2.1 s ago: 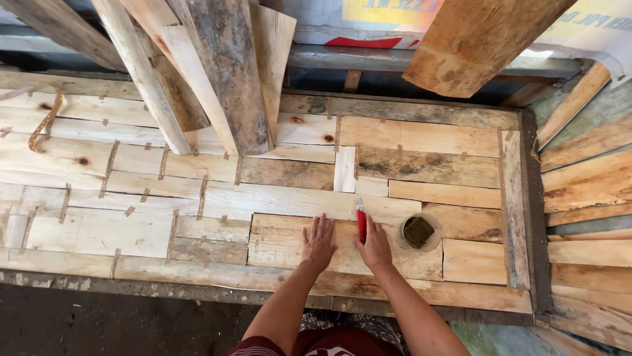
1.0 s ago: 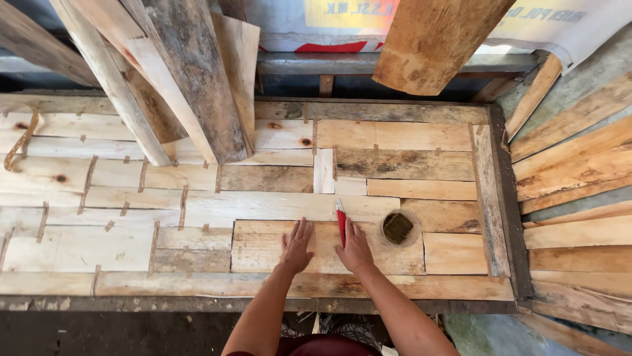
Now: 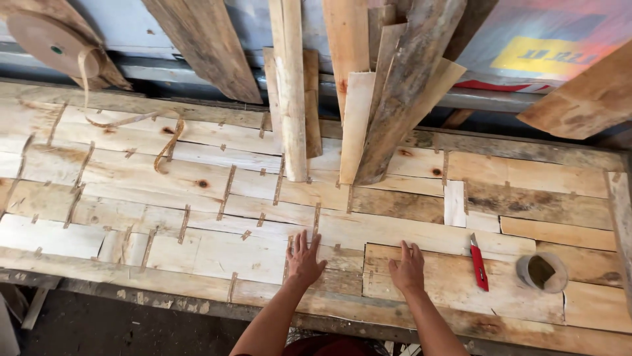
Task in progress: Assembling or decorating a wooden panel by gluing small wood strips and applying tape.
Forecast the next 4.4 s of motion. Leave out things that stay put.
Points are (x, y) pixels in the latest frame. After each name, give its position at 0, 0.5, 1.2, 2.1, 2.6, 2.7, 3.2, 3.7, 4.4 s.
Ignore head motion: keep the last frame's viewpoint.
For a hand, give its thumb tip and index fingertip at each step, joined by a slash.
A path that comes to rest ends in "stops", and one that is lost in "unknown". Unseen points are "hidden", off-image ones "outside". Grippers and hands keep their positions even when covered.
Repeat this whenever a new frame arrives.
left hand: (325, 263)/(317, 233) (323, 261)/(320, 234) (308, 248)/(308, 226) (222, 239)/(217, 205) (222, 238)/(217, 204) (221, 238)/(215, 204) (201, 203)/(195, 180) (186, 205)/(191, 180) (198, 188)/(199, 181)
right hand: (389, 259)/(403, 239) (389, 259)/(405, 238) (384, 251)/(405, 237) (283, 237)/(300, 214) (229, 210)/(234, 188) (223, 204)/(232, 183) (228, 197)/(234, 185) (220, 162)/(228, 147) (229, 146)/(239, 129)

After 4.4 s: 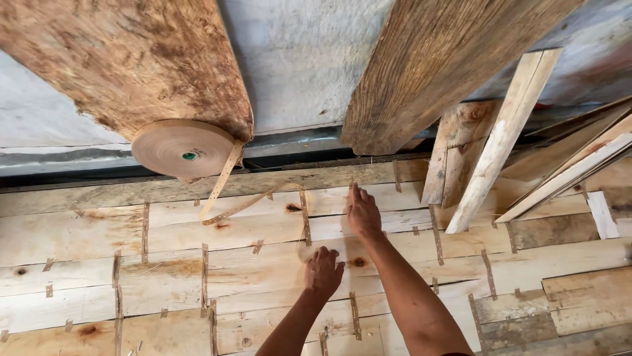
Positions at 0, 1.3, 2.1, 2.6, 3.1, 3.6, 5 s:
large roll of brown paper tape: (188, 151) (188, 151) (199, 159) (198, 159) (200, 148) stops
long strip of brown paper tape: (267, 194) (244, 212) (272, 250) (237, 247) (292, 290) (281, 296) (283, 286)
left hand: (343, 265)/(336, 255) (244, 222)/(245, 233) (240, 231)/(231, 223) (277, 258)/(278, 255) (206, 223)/(191, 218) (187, 186)/(184, 188) (205, 186)/(207, 177)
right hand: (352, 205)/(357, 183) (247, 193)/(255, 178) (281, 259)/(277, 265) (251, 225)/(250, 228) (277, 225)/(272, 219) (212, 206)/(211, 191) (227, 187)/(225, 186)

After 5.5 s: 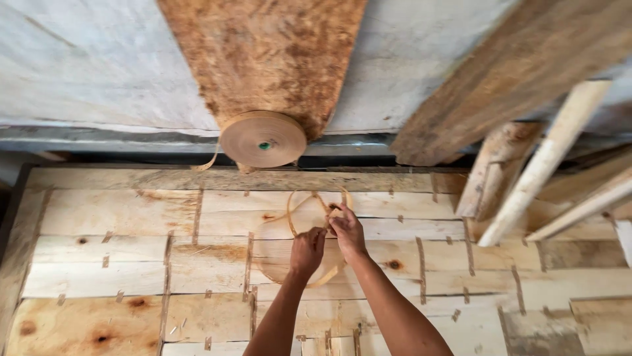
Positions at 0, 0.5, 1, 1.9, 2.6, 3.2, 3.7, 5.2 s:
long strip of brown paper tape: (321, 277) (340, 254) (357, 260) (477, 346) outside (573, 326) (567, 316) (552, 318)
left hand: (324, 231)/(323, 234) (400, 293)/(401, 292) (450, 322)/(448, 319) (568, 349)/(562, 344) outside/(628, 321) outside/(628, 306) outside/(623, 302) (618, 279)/(602, 270)
right hand: (333, 219)/(341, 205) (407, 278)/(403, 274) (490, 331)/(497, 320) outside/(555, 351) (627, 345)/(615, 333) outside outside (619, 280)/(605, 271)

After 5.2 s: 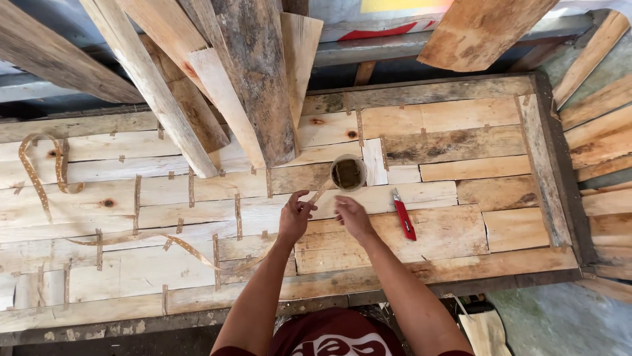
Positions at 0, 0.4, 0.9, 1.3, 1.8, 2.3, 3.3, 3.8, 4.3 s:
long strip of brown paper tape: (138, 236) (144, 238) (153, 214) (160, 195) (156, 197) (148, 201) (134, 202) stops
short piece of brown paper tape: hidden hidden hidden hidden hidden hidden (321, 192) (319, 199) (348, 173)
left hand: (310, 200)/(307, 193) (322, 205)/(321, 205) (332, 194)/(330, 200) (322, 186)/(320, 187) (319, 185)/(318, 185) (307, 183)/(308, 183) (318, 178)/(311, 166) (319, 177)/(320, 183) (338, 184)/(337, 191)
right hand: (339, 202)/(340, 195) (347, 189)/(342, 192) (348, 184)/(347, 187) (371, 167)/(377, 165) (326, 185)/(327, 178) (312, 183)/(311, 188) (319, 167)/(314, 160) (335, 162)/(334, 158) (357, 163)/(358, 163)

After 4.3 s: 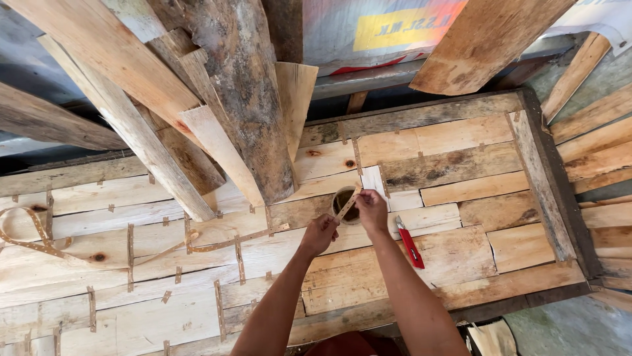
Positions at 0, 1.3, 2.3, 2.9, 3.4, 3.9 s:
short piece of brown paper tape: (347, 207) (345, 206) (339, 217) (330, 229) (328, 231) (326, 237)
left hand: (337, 220)/(337, 226) (341, 210)/(331, 224) (329, 230)/(319, 244) (312, 248)/(303, 265) (307, 252)/(300, 268) (306, 258)/(299, 274)
right hand: (355, 196)/(356, 195) (338, 210)/(365, 196) (345, 205)/(367, 202) (350, 200)/(365, 203) (351, 201)/(362, 203) (347, 206)/(368, 190)

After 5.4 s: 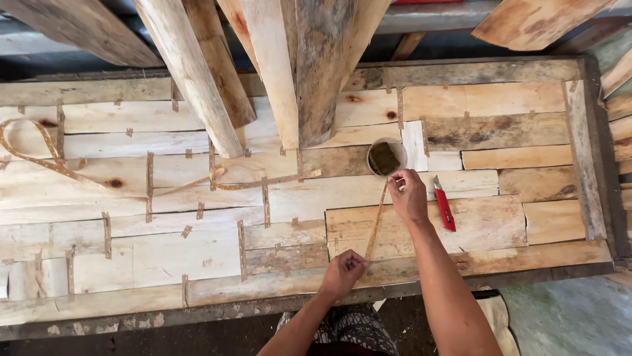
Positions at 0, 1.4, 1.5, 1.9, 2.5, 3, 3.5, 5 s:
short piece of brown paper tape: (376, 222) (364, 256) (362, 255) (340, 256) (333, 255) (330, 256) (328, 252) (326, 248)
left hand: (366, 264)/(365, 265) (364, 292)/(361, 295) (362, 295)/(360, 298) (348, 294)/(349, 297) (337, 287)/(340, 294) (332, 287)/(336, 293) (329, 286)/(323, 284) (321, 246)/(314, 224)
right hand: (389, 178)/(394, 178) (362, 206)/(365, 206) (358, 207)/(361, 208) (331, 208)/(335, 208) (326, 208)/(329, 209) (324, 209)/(329, 208) (325, 209)/(329, 208) (322, 211)/(336, 212)

